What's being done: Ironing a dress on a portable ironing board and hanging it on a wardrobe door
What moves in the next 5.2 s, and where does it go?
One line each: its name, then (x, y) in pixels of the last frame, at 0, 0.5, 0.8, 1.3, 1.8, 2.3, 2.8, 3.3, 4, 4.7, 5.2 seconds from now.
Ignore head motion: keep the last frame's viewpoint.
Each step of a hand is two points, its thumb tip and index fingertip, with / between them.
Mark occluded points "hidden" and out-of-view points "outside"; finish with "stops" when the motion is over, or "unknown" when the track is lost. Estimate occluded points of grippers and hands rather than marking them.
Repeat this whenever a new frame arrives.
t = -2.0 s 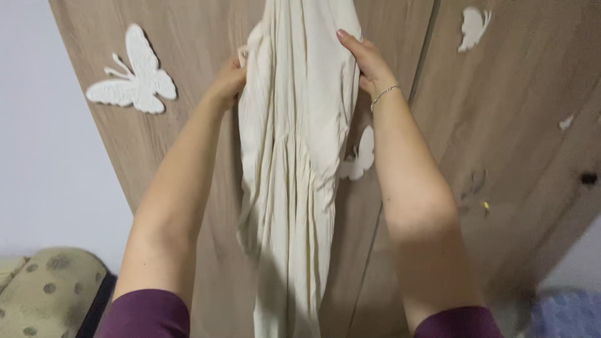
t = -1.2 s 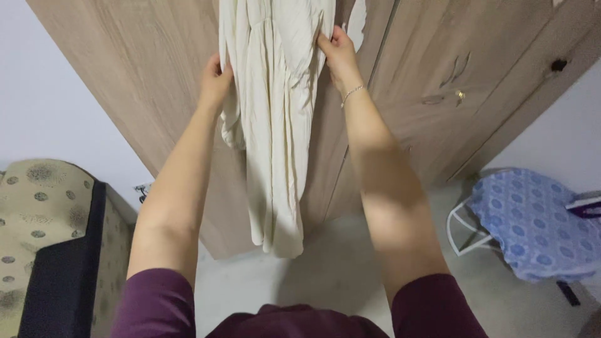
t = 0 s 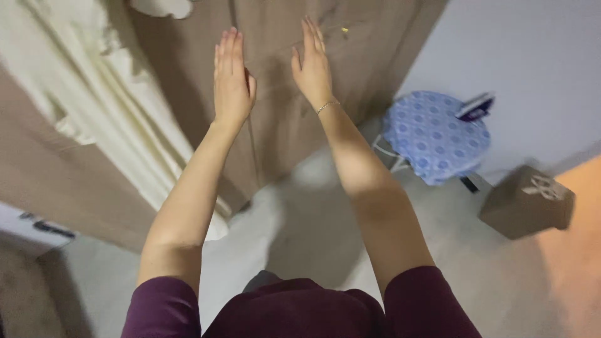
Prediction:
left hand: (241, 77)/(240, 35) (370, 66)/(380, 33) (422, 57)/(438, 26) (512, 74)/(536, 52) (585, 79)/(595, 62) (558, 76)/(564, 67) (542, 60)/(545, 52) (518, 78)/(516, 70) (478, 119)/(473, 112) (486, 130)/(489, 121) (500, 145)/(505, 136)
right hand: (296, 48)/(302, 19) (407, 71)/(432, 41) (458, 71)/(483, 48) (545, 91)/(575, 76) outside outside outside/(598, 51) (572, 66)/(554, 63) (498, 117)/(494, 109) (497, 131)/(508, 122) (505, 149)/(518, 142)

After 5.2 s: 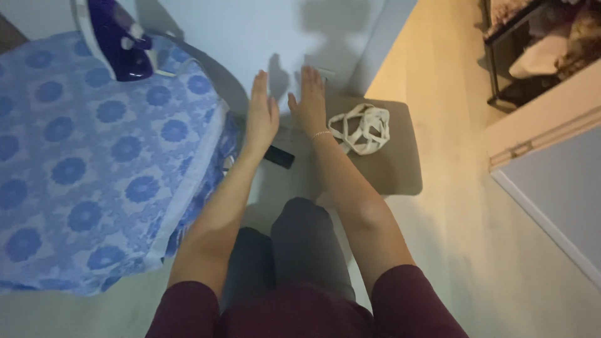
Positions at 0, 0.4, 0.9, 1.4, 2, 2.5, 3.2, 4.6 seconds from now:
brown plastic stool: (380, 152) (381, 146) (398, 145) (408, 135) stops
white iron power cord with plug: (202, 58) (202, 58) (202, 58) (202, 58) (277, 98) (278, 102) (279, 103) (299, 91)
left hand: (271, 101)/(266, 77) (314, 124)/(317, 125) (336, 136)/(338, 134) (305, 102)/(306, 97) (309, 79)/(308, 68) (315, 81)/(315, 64) (313, 77)/(315, 63) (292, 74)/(283, 66)
right hand: (290, 96)/(303, 70) (318, 137)/(339, 111) (343, 143)/(361, 116) (329, 96)/(337, 86) (319, 68)/(318, 64) (311, 84)/(309, 79) (310, 81)/(307, 77) (300, 76)/(295, 72)

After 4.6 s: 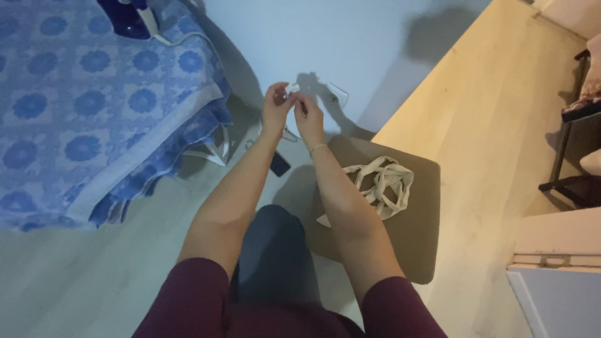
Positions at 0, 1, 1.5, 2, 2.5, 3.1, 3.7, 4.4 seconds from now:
white iron power cord with plug: (286, 117) (166, 101) (81, 75) outside (72, 64) (60, 81) (13, 95) (13, 95)
left hand: (295, 95)/(288, 84) outside outside outside (29, 95)/(6, 94) (16, 85)/outside outside outside
right hand: (298, 101)/(294, 94) (211, 120)/(214, 124) outside/(47, 7) outside (67, 20)/(74, 14) (85, 39)/(83, 11) (19, 20)/outside outside

